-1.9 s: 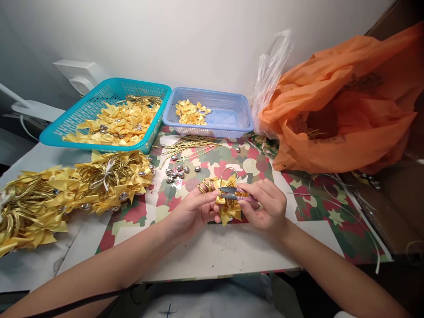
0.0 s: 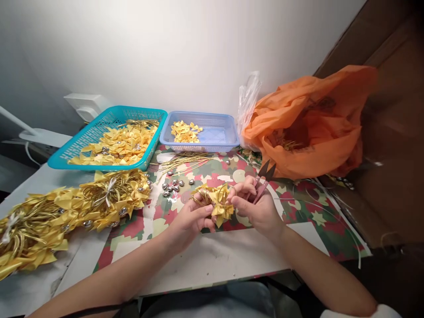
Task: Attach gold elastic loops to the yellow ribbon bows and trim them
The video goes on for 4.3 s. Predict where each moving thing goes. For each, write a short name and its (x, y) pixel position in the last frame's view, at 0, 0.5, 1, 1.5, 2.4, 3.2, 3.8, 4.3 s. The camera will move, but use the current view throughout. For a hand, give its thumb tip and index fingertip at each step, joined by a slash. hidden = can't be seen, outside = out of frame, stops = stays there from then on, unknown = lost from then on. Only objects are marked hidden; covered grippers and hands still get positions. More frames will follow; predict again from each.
pink-handled thread snips: (263, 181) (267, 224) (235, 265) (253, 208) (264, 210) stops
bundle of yellow bows with gold loops: (216, 201) (217, 210) (210, 212) (199, 228) (182, 207) (218, 206) (214, 206) (211, 206)
left hand: (217, 206)/(212, 203) (217, 210)/(215, 200) (223, 208)/(219, 197) (210, 229)/(201, 212) (193, 210)/(194, 200) (226, 206)/(217, 195) (205, 197)/(210, 196) (201, 195)/(200, 200)
right hand: (233, 197)/(253, 198) (233, 200)/(250, 206) (217, 206)/(230, 208) (249, 192)/(253, 183) (348, 182)/(345, 187) (226, 210)/(229, 220) (221, 205)/(220, 213) (222, 204)/(223, 216)

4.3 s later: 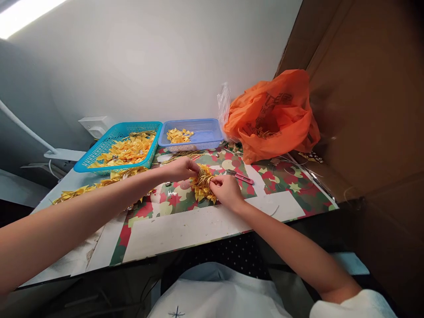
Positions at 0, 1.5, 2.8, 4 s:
bundle of yellow bows with gold loops: (203, 185) (203, 185) (206, 184) (196, 135)
white tie string: hidden hidden (223, 182) (208, 111)
left hand: (195, 178)/(194, 182) (197, 178)/(196, 182) (181, 153)/(178, 159) (163, 98)/(157, 103)
right hand: (212, 184)/(214, 192) (209, 180)/(212, 189) (228, 186)/(228, 192) (218, 99)/(217, 105)

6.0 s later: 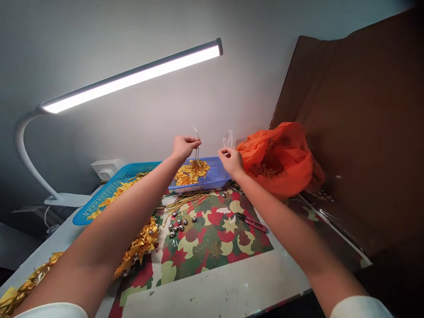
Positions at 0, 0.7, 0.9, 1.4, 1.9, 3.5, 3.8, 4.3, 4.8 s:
white tie string: hidden (206, 185) (207, 178) (210, 162) (208, 163) hidden hidden hidden hidden
handful of loose yellow bows: hidden hidden hidden hidden hidden hidden (282, 142) (226, 229) (206, 223)
right hand: (219, 153)/(217, 154) (229, 201)/(227, 205) (235, 200)/(233, 203) (240, 198)/(238, 200) (242, 197)/(239, 199) unknown

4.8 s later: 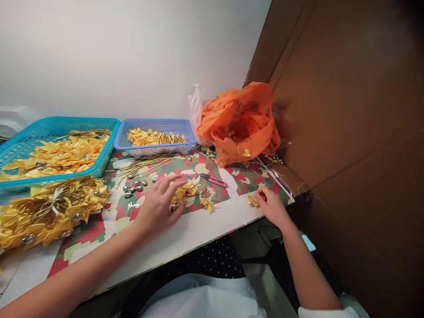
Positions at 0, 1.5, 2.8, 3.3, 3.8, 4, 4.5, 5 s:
yellow bow with gold loop: hidden hidden (168, 198) (169, 205) (175, 248) (172, 221) (146, 196) (163, 200)
left hand: (187, 200)/(192, 186) (177, 208)/(185, 208) (170, 195)/(179, 198) (172, 202)/(170, 208) (186, 233)/(179, 257) (169, 217)/(180, 234) (150, 198)/(161, 200) (147, 200)/(162, 186)
right hand: (255, 193)/(257, 198) (243, 152)/(243, 148) (170, 193)/(167, 189) (180, 186)/(174, 182) (166, 208)/(167, 212) (174, 187)/(174, 191) (177, 180)/(178, 185) (177, 179)/(179, 185)

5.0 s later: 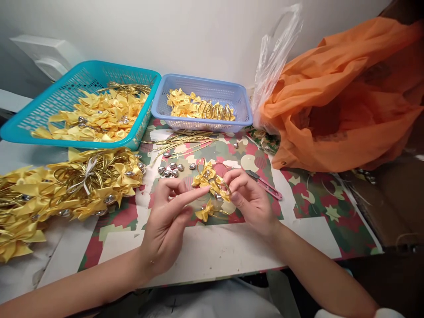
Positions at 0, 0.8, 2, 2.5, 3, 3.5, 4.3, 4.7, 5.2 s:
pink-handled thread snips: (265, 185) (265, 185) (265, 185) (265, 185) (265, 185) (265, 185) (265, 187) (271, 181) (234, 212)
yellow bow with gold loop: (205, 211) (195, 221) (211, 205) (207, 206) (207, 207) (210, 219) (207, 210) (210, 213) (209, 215)
yellow bow with gold loop: hidden (236, 190) (239, 188) (241, 201) (241, 201) (225, 220) (221, 217) (223, 219) (223, 222)
left hand: (185, 203)/(207, 191) (199, 197)/(196, 221) (212, 219)/(213, 223) (217, 215)/(224, 197) (218, 217)/(225, 199) (228, 220)/(229, 209) (227, 218)/(225, 200) (223, 221)/(226, 201) (223, 221)/(227, 201)
right hand: (231, 191)/(229, 196) (246, 182)/(244, 188) (245, 179)/(251, 182) (245, 189)/(247, 195) (245, 190)/(250, 197) (225, 216)/(226, 222) (266, 189)/(265, 186) (277, 184)/(274, 188) (234, 217)/(242, 218)

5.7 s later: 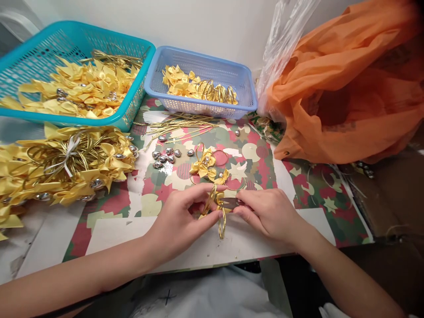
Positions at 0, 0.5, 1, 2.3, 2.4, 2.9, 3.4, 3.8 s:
pink-handled thread snips: (233, 203) (232, 202) (255, 211) (252, 235) (252, 235) (250, 232) (271, 194) (287, 161)
yellow bow with gold loop: (208, 204) (208, 204) (205, 204) (203, 207) (201, 213) (209, 212) (204, 214) (212, 211)
yellow bow with gold loop: (222, 213) (222, 212) (221, 205) (222, 205) (224, 202) (227, 194) (218, 202) (222, 195)
left hand: (221, 209)/(226, 190) (222, 212)/(226, 192) (226, 200)/(219, 191) (223, 196)/(210, 201) (220, 193)/(210, 201) (214, 185)/(218, 200) (219, 198)/(210, 204) (222, 208)/(226, 184)
right hand: (234, 205)/(244, 211) (236, 201)/(247, 212) (248, 225)/(242, 204) (235, 212)/(227, 214) (237, 211)/(229, 213) (239, 206)/(235, 209) (241, 188)/(260, 204) (243, 172)/(273, 177)

